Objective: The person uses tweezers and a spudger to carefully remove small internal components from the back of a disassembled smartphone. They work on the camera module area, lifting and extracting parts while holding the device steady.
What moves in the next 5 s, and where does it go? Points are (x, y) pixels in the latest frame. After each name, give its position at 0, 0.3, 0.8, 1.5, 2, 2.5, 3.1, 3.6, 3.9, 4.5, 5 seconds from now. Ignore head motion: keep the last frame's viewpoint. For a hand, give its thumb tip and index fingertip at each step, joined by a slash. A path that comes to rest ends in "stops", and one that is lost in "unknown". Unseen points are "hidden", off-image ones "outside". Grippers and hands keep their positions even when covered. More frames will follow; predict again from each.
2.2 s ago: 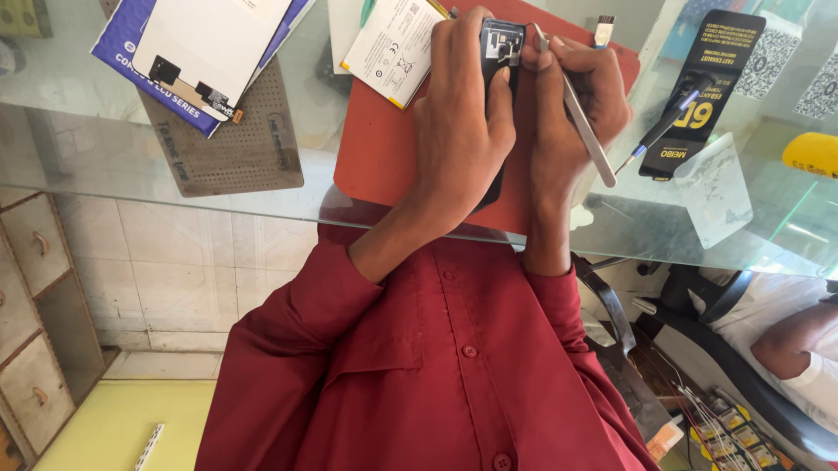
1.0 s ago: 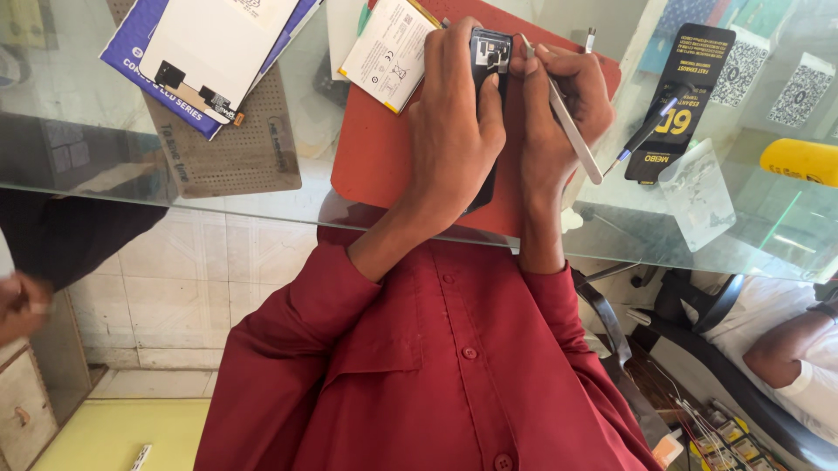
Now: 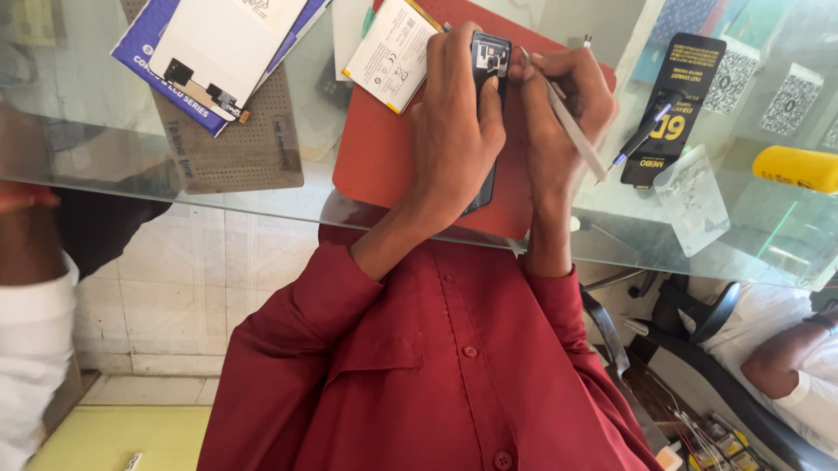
curved metal tweezers: (566, 118) (563, 115) (561, 116) (565, 110) (585, 107) (568, 111) (559, 143) (544, 159) (554, 156) (558, 140) (554, 157)
right hand: (530, 66)/(533, 68) (535, 67)/(538, 68) (537, 68)/(538, 66) (532, 58)/(533, 70) (547, 57)/(550, 67) (532, 63)/(535, 71) (524, 100)/(526, 109) (518, 115)/(523, 116) (527, 110)/(531, 109) (529, 96)/(532, 101) (529, 105)/(527, 109)

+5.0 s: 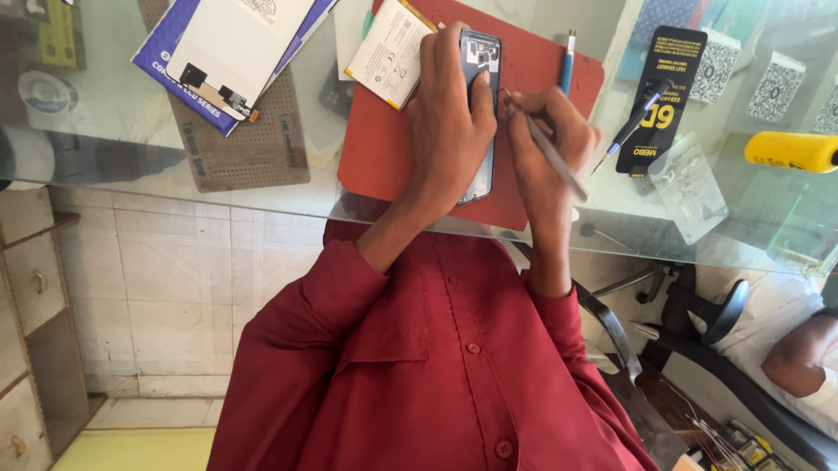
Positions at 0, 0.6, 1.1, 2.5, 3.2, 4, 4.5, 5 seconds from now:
black disassembled smartphone: (477, 116) (475, 115) (474, 109) (474, 82) (530, 131) (596, 173) (616, 191) (631, 137)
curved metal tweezers: (546, 144) (538, 144) (533, 129) (536, 119) (622, 131) (697, 190) (731, 199) (712, 163)
left hand: (483, 75)/(458, 25) (483, 74)/(458, 22) (481, 75)/(460, 34) (481, 74)/(460, 40) (537, 129)/(534, 89) (601, 174)/(611, 147) (615, 194)/(628, 170) (623, 148)/(654, 118)
right hand: (520, 95)/(518, 100) (516, 75)/(519, 97) (511, 81)/(515, 91) (515, 78)/(525, 83) (585, 108)/(579, 96) (658, 136)/(652, 149) (699, 144)/(674, 157) (667, 86)/(665, 88)

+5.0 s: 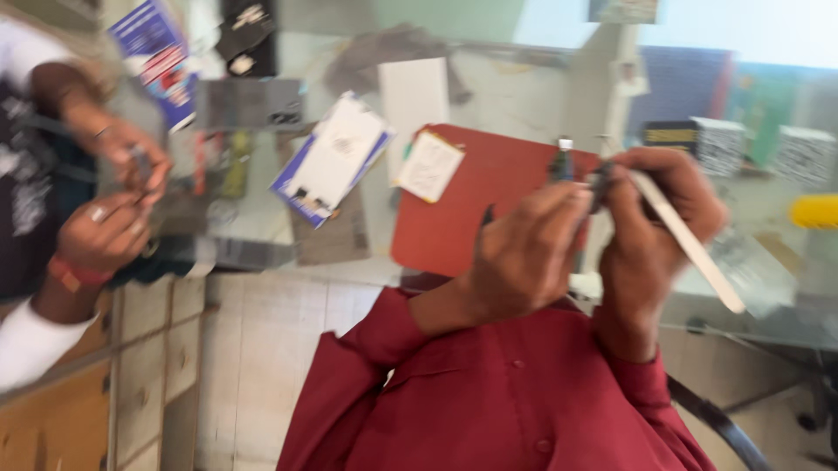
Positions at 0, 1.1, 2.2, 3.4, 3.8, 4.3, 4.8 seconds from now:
black disassembled smartphone: (587, 207) (554, 190) (517, 200) (500, 206) (495, 203) (436, 233) (350, 277)
curved metal tweezers: (672, 222) (606, 211) (603, 225) (595, 238) (582, 232) (500, 199) (500, 199)
left hand: (580, 215)/(576, 190) (550, 201)/(544, 177) (524, 204)/(501, 177) (490, 196)/(457, 163) (485, 190)/(458, 169) (398, 244)/(378, 228) (280, 256)/(364, 248)
right hand: (616, 168)/(613, 169) (589, 167)/(587, 165) (553, 182)/(560, 171) (539, 207)/(541, 199) (551, 186)/(558, 186) (511, 226)/(504, 195) (364, 216)/(349, 208)

